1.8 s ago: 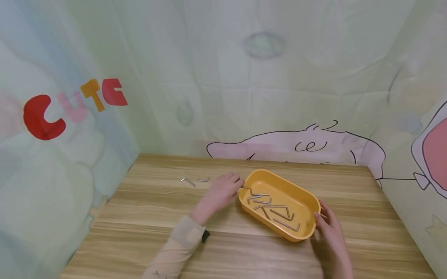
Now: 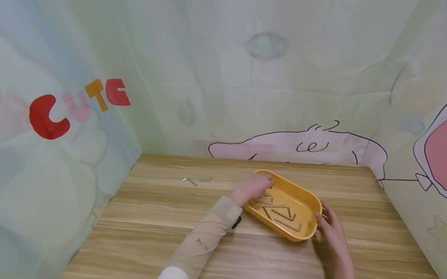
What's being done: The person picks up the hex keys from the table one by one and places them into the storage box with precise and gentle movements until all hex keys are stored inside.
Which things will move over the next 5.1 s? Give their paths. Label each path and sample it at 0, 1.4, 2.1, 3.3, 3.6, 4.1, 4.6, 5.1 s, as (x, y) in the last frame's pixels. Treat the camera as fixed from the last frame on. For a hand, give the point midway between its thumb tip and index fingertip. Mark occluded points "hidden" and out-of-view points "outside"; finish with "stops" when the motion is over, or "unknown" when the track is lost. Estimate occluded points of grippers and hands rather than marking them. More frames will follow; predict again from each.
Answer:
left hand: (260, 188) (266, 193) (264, 194) (255, 195) (252, 192) (246, 193) (236, 192) (224, 192)

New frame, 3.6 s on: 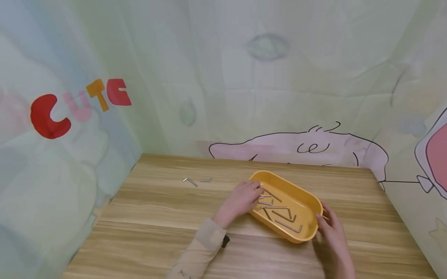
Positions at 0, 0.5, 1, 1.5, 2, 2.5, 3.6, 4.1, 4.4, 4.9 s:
left hand: (252, 193) (246, 194) (237, 193) (224, 193) (212, 192) (202, 188) (189, 182) (185, 181) (183, 180) (181, 180)

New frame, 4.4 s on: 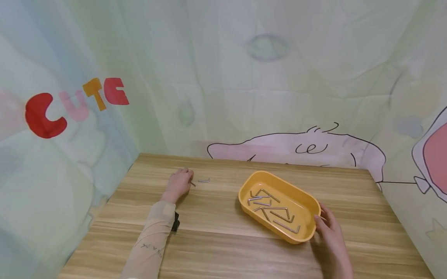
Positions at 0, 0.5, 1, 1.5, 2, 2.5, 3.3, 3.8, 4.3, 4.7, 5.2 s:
silver L-shaped hex key: (192, 184) (192, 184) (192, 184) (192, 184) (193, 184) (198, 184) (215, 183) (232, 185) (247, 187) (257, 189) (268, 194)
left hand: (181, 181) (179, 180) (179, 182) (179, 182) (180, 182) (184, 182) (201, 180) (217, 182) (234, 184) (243, 186) (254, 191)

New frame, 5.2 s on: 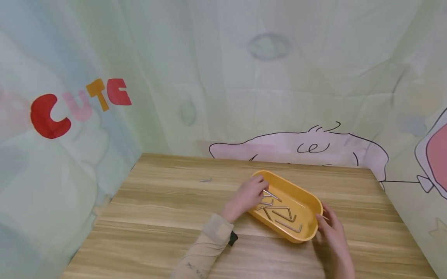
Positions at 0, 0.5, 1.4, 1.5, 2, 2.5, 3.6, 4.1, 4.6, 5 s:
silver L-shaped hex key: (270, 193) (277, 199) (282, 203) stops
left hand: (256, 191) (262, 197) (267, 200) (267, 200) (267, 200) (266, 198) (261, 200) (250, 201) (234, 198) (222, 192)

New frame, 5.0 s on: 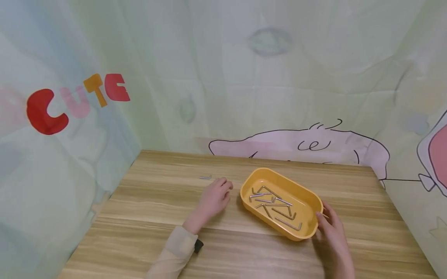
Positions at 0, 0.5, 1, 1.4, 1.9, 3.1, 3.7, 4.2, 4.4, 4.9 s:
left hand: (222, 190) (211, 188) (205, 185) (201, 181) (198, 178) (202, 174) (201, 178) (204, 182) (205, 184) (207, 186)

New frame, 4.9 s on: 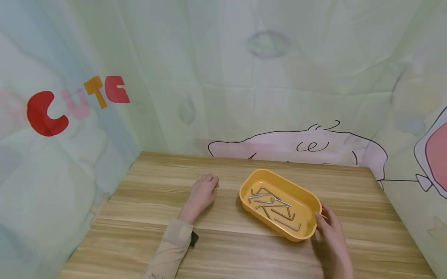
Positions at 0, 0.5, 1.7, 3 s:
small silver L-shaped hex key: hidden hidden (259, 196) (288, 215)
left hand: (207, 187) (213, 189) (245, 197) (275, 211)

